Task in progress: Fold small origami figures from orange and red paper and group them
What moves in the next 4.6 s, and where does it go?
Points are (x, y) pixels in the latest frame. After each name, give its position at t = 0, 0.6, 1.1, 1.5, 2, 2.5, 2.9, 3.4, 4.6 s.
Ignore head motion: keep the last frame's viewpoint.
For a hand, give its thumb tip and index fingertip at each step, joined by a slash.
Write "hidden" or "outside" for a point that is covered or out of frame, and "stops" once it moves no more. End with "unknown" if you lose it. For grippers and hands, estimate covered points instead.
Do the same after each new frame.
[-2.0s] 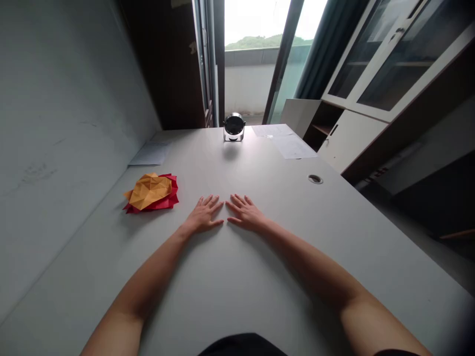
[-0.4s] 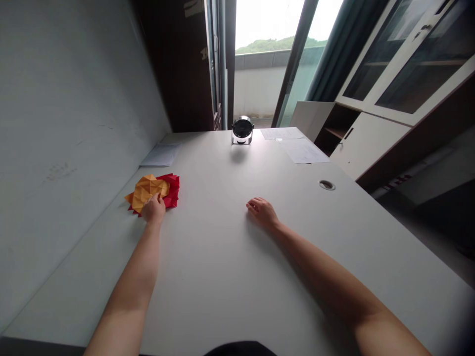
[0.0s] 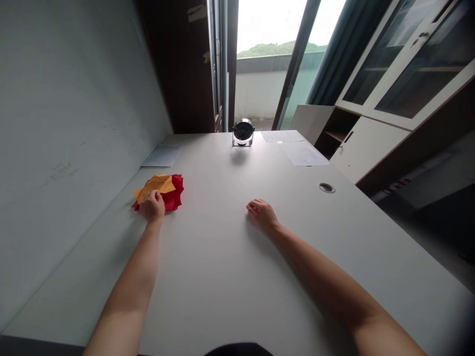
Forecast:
orange origami paper: (155, 188) (224, 196) (233, 219) (238, 226) (234, 214) (235, 210) (234, 212) (238, 211) (241, 207)
left hand: (158, 195)/(159, 191) (204, 195)/(205, 196) (211, 207)/(211, 198) (229, 222)/(235, 222) (235, 220)/(230, 200) (233, 210)/(230, 199) (228, 209)/(228, 204) (227, 206)/(226, 209) (236, 217)/(238, 206)
right hand: (248, 207)/(249, 212) (255, 198)/(255, 187) (254, 200)/(251, 194) (236, 222)/(232, 216) (244, 211)/(245, 199) (242, 217)/(242, 200) (242, 220)/(241, 207) (250, 205)/(248, 208) (252, 205)/(251, 192)

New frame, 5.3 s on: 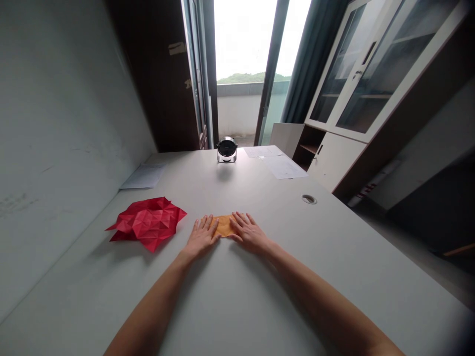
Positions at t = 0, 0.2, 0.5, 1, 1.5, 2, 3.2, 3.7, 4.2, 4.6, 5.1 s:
left hand: (220, 235)/(219, 220) (219, 234)/(220, 220) (215, 229)/(209, 214) (216, 231)/(220, 212) (228, 246)/(229, 226) (229, 246)/(230, 227) (217, 231)/(218, 224) (217, 231)/(217, 221) (215, 227)/(219, 221) (213, 227)/(220, 224) (215, 231)/(221, 222)
right hand: (230, 236)/(229, 219) (228, 237)/(226, 222) (231, 234)/(230, 219) (231, 235)/(230, 220) (237, 226)/(233, 218) (231, 231)/(228, 219) (242, 222)/(242, 217) (243, 220)/(241, 212) (240, 224)/(239, 223) (233, 235)/(230, 234) unknown

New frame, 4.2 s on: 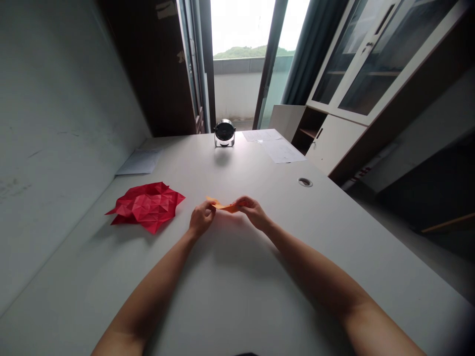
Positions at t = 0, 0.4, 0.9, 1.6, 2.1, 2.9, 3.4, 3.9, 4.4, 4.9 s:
orange origami paper: (225, 207) (222, 210) (222, 208) (224, 209) (223, 210) (221, 214) (224, 219) (229, 216) (224, 208) (222, 207)
left hand: (214, 210)/(217, 204) (212, 210)/(218, 207) (213, 213)/(219, 205) (218, 210)/(219, 204) (219, 209)/(218, 200) (211, 203)/(212, 215) (211, 210)/(213, 203) (224, 221)/(229, 213) (221, 218)/(222, 204) (208, 213)/(207, 200)
right hand: (237, 206)/(236, 205) (231, 217)/(228, 216) unknown

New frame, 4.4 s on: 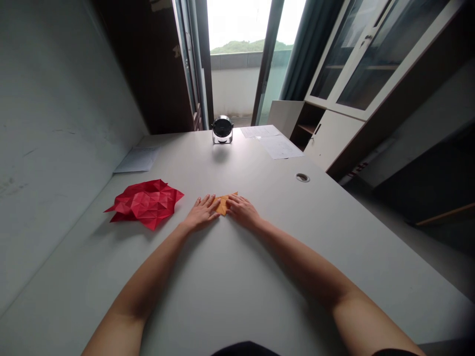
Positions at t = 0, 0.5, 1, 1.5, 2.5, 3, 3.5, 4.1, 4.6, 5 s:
orange origami paper: (223, 204) (221, 204) (224, 201) (223, 200) (225, 202) (227, 202) (227, 202) (217, 199) (210, 196) (210, 200)
left hand: (220, 214)/(221, 200) (208, 209)/(207, 197) (211, 213)/(214, 203) (209, 212)/(211, 200) (224, 227)/(229, 213) (224, 227)/(229, 215) (223, 225)/(228, 214) (211, 209)/(210, 205) (209, 201)/(207, 197) (208, 203)/(211, 204)
right hand: (227, 211)/(226, 204) (225, 211)/(226, 201) (227, 209)/(231, 199) (228, 209)/(231, 199) (232, 204)/(236, 201) (245, 195)/(248, 193) (240, 197)/(240, 194) (235, 200)/(234, 203) (231, 206)/(230, 208) (229, 207)/(230, 208)

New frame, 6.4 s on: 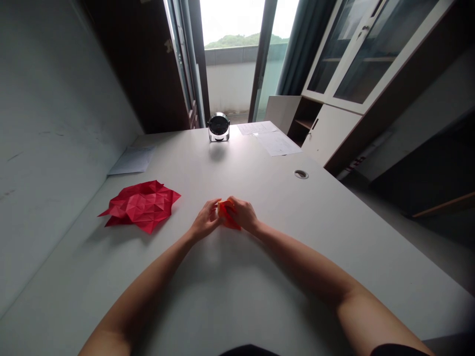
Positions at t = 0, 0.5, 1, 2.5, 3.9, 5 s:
orange origami paper: (229, 215) (223, 213) (219, 211) (221, 216) (216, 210) (221, 212)
left hand: (225, 218)/(223, 201) (218, 213)/(219, 198) (208, 212)/(217, 202) (217, 222)/(222, 207) (217, 223)/(215, 201) (212, 213)/(211, 216)

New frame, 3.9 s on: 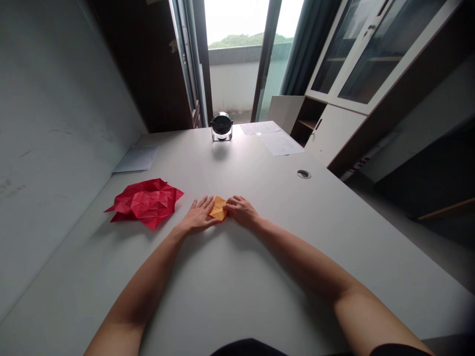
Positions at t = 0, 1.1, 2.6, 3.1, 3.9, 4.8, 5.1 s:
orange origami paper: (218, 209) (224, 210) (228, 213) (228, 212) (227, 210) (228, 214) (228, 215)
left hand: (219, 221)/(217, 200) (214, 211)/(213, 214) (218, 217)/(225, 207) (220, 217)/(225, 207) (221, 219)/(225, 203) (222, 213)/(222, 206) (221, 213)/(222, 208)
right hand: (228, 211)/(224, 211) (230, 205)/(231, 208) (228, 207)/(235, 203) (239, 199)/(243, 198) (232, 202)/(235, 207) (229, 204)/(230, 207) (229, 205)/(230, 208)

